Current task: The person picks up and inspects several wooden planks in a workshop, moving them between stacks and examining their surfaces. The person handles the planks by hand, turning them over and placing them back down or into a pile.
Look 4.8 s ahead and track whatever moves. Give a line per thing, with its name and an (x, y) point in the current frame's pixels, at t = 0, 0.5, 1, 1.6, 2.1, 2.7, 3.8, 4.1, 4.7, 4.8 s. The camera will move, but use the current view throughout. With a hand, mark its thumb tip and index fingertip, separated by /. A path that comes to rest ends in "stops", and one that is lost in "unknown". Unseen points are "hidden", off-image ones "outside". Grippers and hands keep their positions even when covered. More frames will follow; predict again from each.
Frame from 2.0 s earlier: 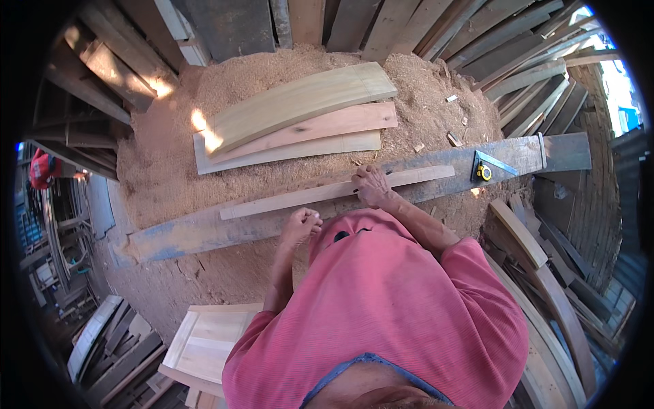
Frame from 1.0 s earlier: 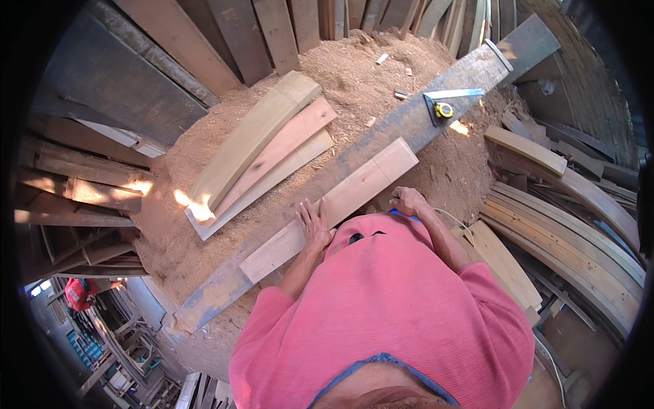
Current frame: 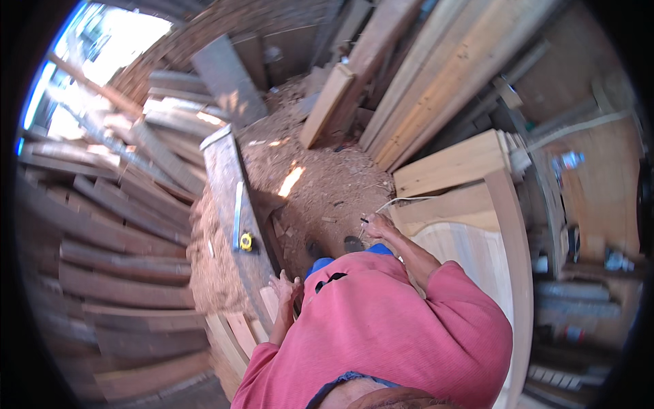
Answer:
wooden panel door: (475, 256) (475, 256) (475, 256) (528, 258) (539, 233) (541, 227) stops
wide smooth yellowish board: (450, 167) (450, 167) (450, 167) (450, 167) (450, 167) (450, 167) (460, 170) (460, 166) (469, 161) (469, 161)
left hand: (299, 280)/(278, 271) (307, 219)/(305, 213) (301, 220)/(299, 217) (327, 209)/(324, 209) (385, 164)/(385, 157) (475, 160)/(490, 150) (472, 158)/(489, 151) (461, 157)/(482, 150) (439, 164)/(449, 154) (411, 169)/(427, 161)
right hand: (362, 226)/(367, 225) (373, 211)/(374, 214) (473, 204)/(475, 201) (510, 198)/(508, 203) (521, 211)/(520, 215) (522, 216)/(520, 219) stops

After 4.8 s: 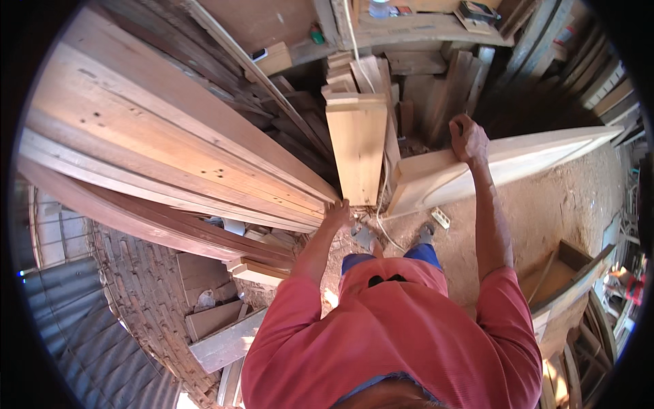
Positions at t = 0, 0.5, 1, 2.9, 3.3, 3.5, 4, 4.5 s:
wooden panel door: (501, 162) (502, 160) (502, 159) (506, 157) (481, 166) stops
wide smooth yellowish board: (359, 150) (359, 150) (362, 149) (369, 189) (371, 228) (373, 236) (367, 229) (354, 239)
left hand: (355, 219)/(346, 191) (357, 139)/(343, 111) (347, 132)/(340, 107) (356, 196)/(346, 182) (361, 259)/(360, 238) (371, 268)/(371, 248) (366, 249)/(362, 234) (350, 259)/(340, 245)

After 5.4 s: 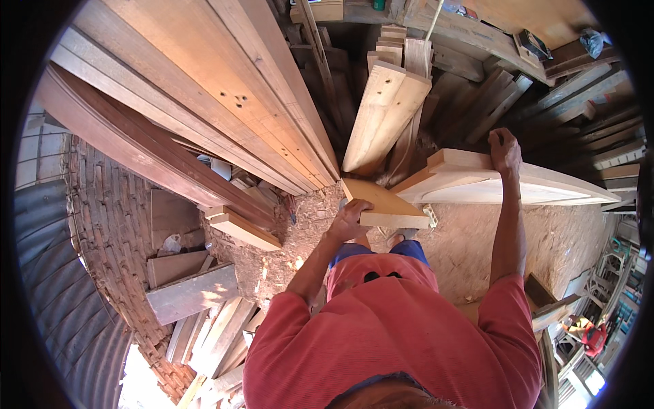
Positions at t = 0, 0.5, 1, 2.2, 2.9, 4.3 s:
wooden panel door: (496, 183) (497, 187) (488, 191) (495, 185) (520, 184) (523, 186)
wide smooth yellowish board: (385, 206) (392, 196) (331, 182) (271, 159) stops
left hand: (373, 226)/(370, 208) (376, 208)/(370, 191) (321, 197)/(308, 185) (323, 177)/(341, 150) outside/(501, 378) (400, 369)/(452, 314)

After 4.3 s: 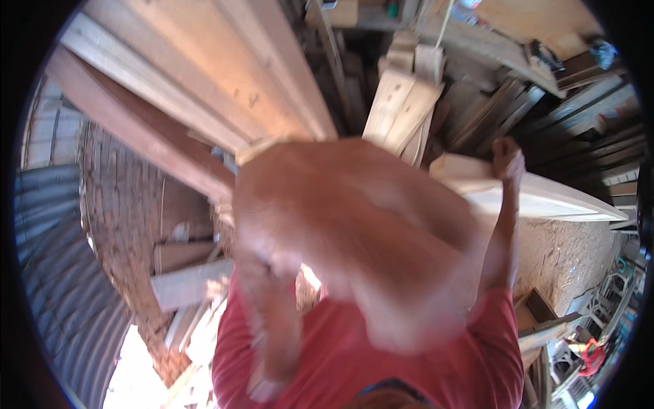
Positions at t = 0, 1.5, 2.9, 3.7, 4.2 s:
wooden panel door: (526, 197) (524, 185) (497, 194) (492, 194) (490, 192)
wide pale knotty board: (399, 110) (389, 159) (339, 207) (285, 205) (300, 196)
left hand: (364, 352)/(416, 304) (377, 163)/(370, 142) (288, 185)/(298, 191) (240, 198)/(249, 202) (257, 184)/(266, 191)

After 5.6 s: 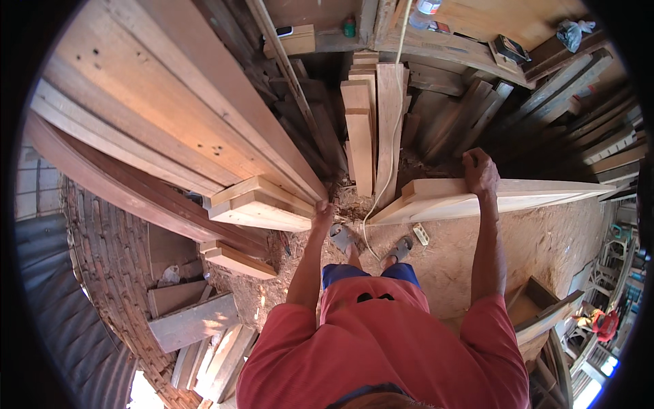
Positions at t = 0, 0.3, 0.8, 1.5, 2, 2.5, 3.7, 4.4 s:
wooden panel door: (499, 197) (505, 191) (503, 186) (502, 186) (501, 186) (503, 186) (503, 184) (475, 195)
short narrow plank: (361, 151) (361, 151) (364, 152) (357, 195) (345, 171) (333, 146) (331, 121) (331, 121)
narrow reddish-brown plank: (357, 97) (357, 97) (357, 97) (357, 97) (357, 97) (357, 97) (357, 97) (353, 209)
left hand: (330, 205)/(324, 200) (359, 160)/(346, 141) (356, 139)/(350, 117) (349, 207)/(351, 194) (338, 174)/(335, 153) (325, 140)/(317, 115) (358, 121)/(353, 98) (329, 267)/(347, 238)

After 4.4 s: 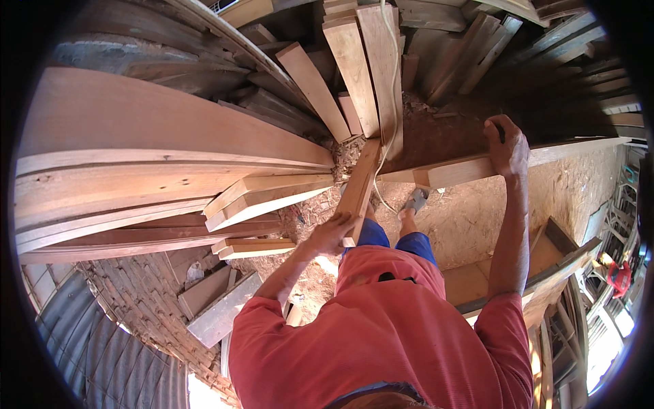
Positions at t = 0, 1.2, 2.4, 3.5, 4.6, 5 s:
narrow reddish-brown plank: (359, 190) (360, 206) (350, 219) stops
left hand: (344, 247)/(357, 214) (370, 223)/(367, 217) (358, 246)/(339, 229) (353, 240)/(339, 229) (356, 244)/(340, 233) (359, 241)/(341, 230)

